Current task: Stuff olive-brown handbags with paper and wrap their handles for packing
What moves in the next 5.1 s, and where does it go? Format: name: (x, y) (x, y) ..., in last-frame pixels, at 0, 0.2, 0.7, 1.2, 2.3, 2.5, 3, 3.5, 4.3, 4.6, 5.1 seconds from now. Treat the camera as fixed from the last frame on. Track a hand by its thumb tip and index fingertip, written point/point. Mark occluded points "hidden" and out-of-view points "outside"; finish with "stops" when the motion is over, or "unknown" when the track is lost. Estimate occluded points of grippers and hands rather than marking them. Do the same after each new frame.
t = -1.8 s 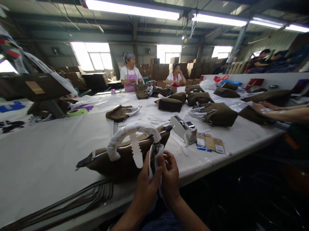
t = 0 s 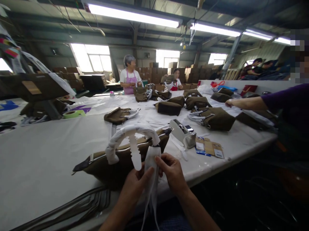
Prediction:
white wrapping paper sheet: (152, 175) (150, 173) (150, 170) (150, 171) (149, 173) (149, 174) (148, 174) (149, 175) (152, 167) (151, 178) (151, 176)
left hand: (154, 166)/(154, 162) (155, 166)/(153, 163) (153, 165)/(151, 161) (152, 165)/(149, 160) (153, 165)/(152, 161) (154, 165)/(153, 160) (152, 167)/(153, 162) (154, 166)/(155, 161) (157, 163)/(154, 160) (153, 173)/(152, 167) (150, 181)/(148, 172)
right hand: (156, 158)/(157, 164) (160, 156)/(159, 158) (191, 123)/(190, 132) (194, 130)/(193, 132) (178, 158)/(177, 160) (156, 161)/(157, 165) (156, 155)/(162, 161) (161, 155)/(156, 158) (147, 192)/(147, 186) (151, 184)/(150, 186) (189, 126)/(189, 130)

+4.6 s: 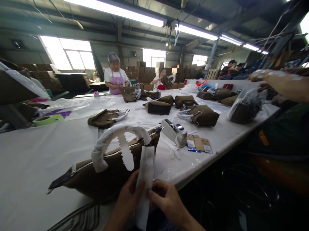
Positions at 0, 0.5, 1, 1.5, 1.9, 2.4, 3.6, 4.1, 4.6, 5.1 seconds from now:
white wrapping paper sheet: (145, 183) (145, 180) (145, 180) (144, 181) (145, 179) (143, 181) (154, 179) stops
brown hang tag with barcode: (206, 145) (206, 145) (206, 145) (206, 145) (206, 145) (206, 145) (206, 145) (207, 145) (216, 137) (174, 198)
left hand: (147, 179)/(146, 172) (145, 188)/(141, 177) (144, 187)/(140, 178) (143, 187)/(139, 175) (144, 190)/(141, 176) (144, 192)/(143, 178) (138, 178)/(136, 169) unknown
right hand: (146, 192)/(145, 193) (180, 125)/(180, 129) (186, 123)/(186, 129) (183, 141)/(185, 144) (145, 189)/(146, 197) (144, 186)/(148, 185) (193, 145)/(190, 143) (204, 139)/(205, 139) (216, 128)/(217, 130) (164, 169)/(161, 173)

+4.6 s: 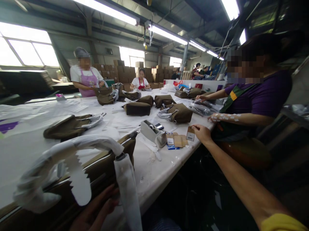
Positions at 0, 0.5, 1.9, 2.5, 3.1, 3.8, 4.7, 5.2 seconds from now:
olive-brown handbag with wrapped handles: (63, 204) (64, 204) (77, 196) (76, 198) (73, 198) (76, 195) (71, 191) (71, 189)
brown hang tag with barcode: (191, 133) (145, 218) (82, 180) outside outside (66, 210) (63, 212) (61, 213)
left hand: (110, 199)/(112, 186) (85, 205)/(88, 195) unknown
right hand: (191, 125)/(191, 127) (137, 183)/(135, 186) (96, 156)/(92, 153) (80, 193)/(72, 189) (84, 196)/(72, 190) (92, 181)/(84, 181) (83, 186)/(84, 181) (84, 189)/(82, 183)

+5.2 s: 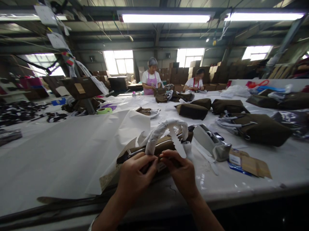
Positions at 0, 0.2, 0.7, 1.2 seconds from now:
right hand: (163, 159)/(164, 155) (162, 160)/(162, 156) (162, 160)/(160, 159) (161, 161)/(158, 160)

